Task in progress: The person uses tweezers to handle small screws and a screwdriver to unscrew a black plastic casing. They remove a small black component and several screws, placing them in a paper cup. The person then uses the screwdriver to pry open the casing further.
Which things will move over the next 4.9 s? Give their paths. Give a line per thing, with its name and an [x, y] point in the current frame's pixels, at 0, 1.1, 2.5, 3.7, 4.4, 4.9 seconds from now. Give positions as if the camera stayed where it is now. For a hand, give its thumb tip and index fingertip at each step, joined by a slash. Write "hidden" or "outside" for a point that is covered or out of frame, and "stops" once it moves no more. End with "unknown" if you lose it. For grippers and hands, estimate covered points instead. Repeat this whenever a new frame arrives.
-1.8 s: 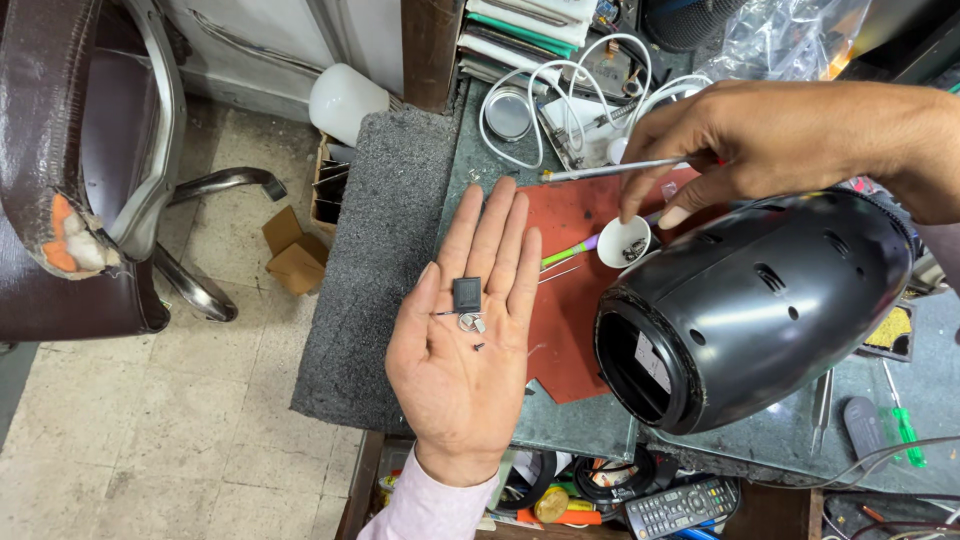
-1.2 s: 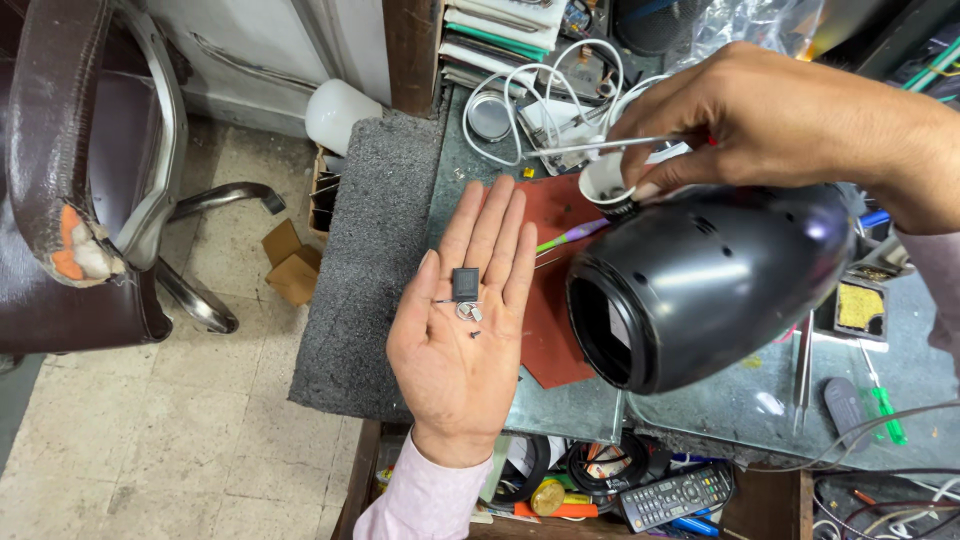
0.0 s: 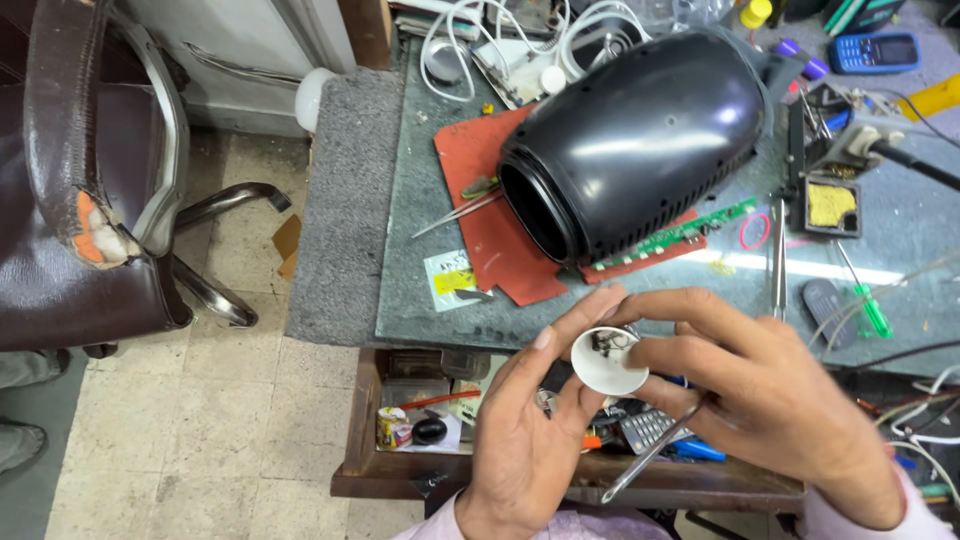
small paper cup: [610, 361] [681, 386] [771, 256] stops
red-handled screwdriver: [657, 447] [731, 466] [843, 255] [693, 435] [692, 387] [830, 352]
bunch of screws and small parts with a black component: [547, 401] [680, 351] [646, 348] [665, 346] [669, 332] [664, 318]
left hand: [542, 327]/[607, 292] [669, 301]/[739, 279] [633, 292]/[689, 262] [654, 297]/[712, 256] [659, 287]/[720, 249] [654, 269]/[711, 234]
right hand: [635, 389]/[635, 347] [735, 404]/[699, 364] [760, 283]/[821, 243] [667, 387]/[666, 353] [669, 366]/[678, 339] [735, 310]/[736, 296]

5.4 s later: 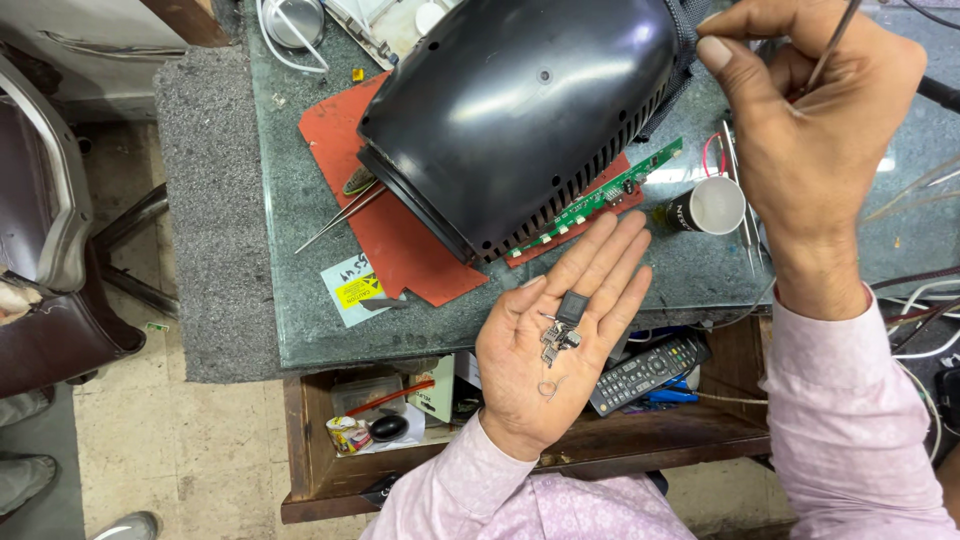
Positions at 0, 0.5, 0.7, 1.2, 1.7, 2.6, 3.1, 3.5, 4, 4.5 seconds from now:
red-handled screwdriver: [828, 52] [819, 56] [855, 60] [741, 364] [617, 428] [819, 219] [797, 90] [799, 92] [632, 373] [581, 386]
bunch of screws and small parts with a black component: [561, 333] [555, 330] [553, 331] [575, 345] [589, 369] [543, 356] [563, 303] [554, 299] [562, 319] [571, 359]
left hand: [537, 279]/[612, 217] [532, 279]/[607, 217] [530, 280]/[606, 215] [547, 289]/[629, 223] [569, 313]/[650, 247] [517, 303]/[601, 236] [537, 246]/[630, 199] [533, 242]/[620, 194] [534, 257]/[622, 205] [554, 293]/[640, 233]
right hand: [710, 42]/[718, 44] [687, 58]/[713, 49] [734, 58]/[755, 40] [651, 338]/[644, 317] [643, 390]/[606, 358] [663, 187]/[679, 176] [641, 93]/[656, 76] [653, 87]/[658, 66] [604, 338]/[586, 311] [617, 372]/[596, 343]

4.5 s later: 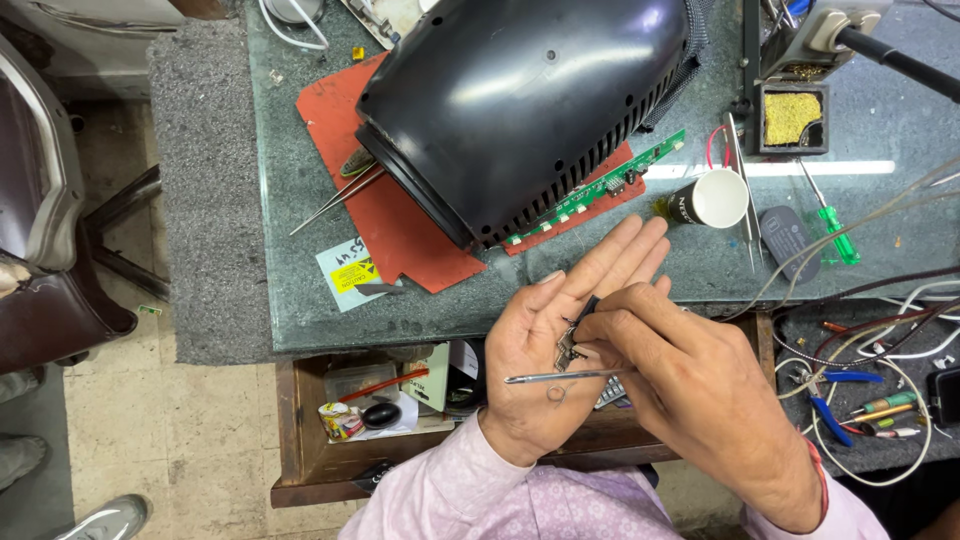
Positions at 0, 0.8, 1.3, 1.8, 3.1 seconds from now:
small paper cup: [711, 199] [711, 199] [711, 199] [711, 199] [679, 364]
red-handled screwdriver: [578, 375] [739, 131] outside [678, 1] hidden
bunch of screws and small parts with a black component: [569, 347] [534, 326] [500, 326] [492, 325] [606, 323]
left hand: [554, 279]/[643, 221] [518, 261]/[607, 213] [482, 260]/[579, 210] [471, 260]/[569, 204] [580, 242]/[669, 229]
right hand: [614, 362]/[594, 332] [605, 156]/[602, 124] outside [513, 30]/outside [689, 409]/[710, 339]

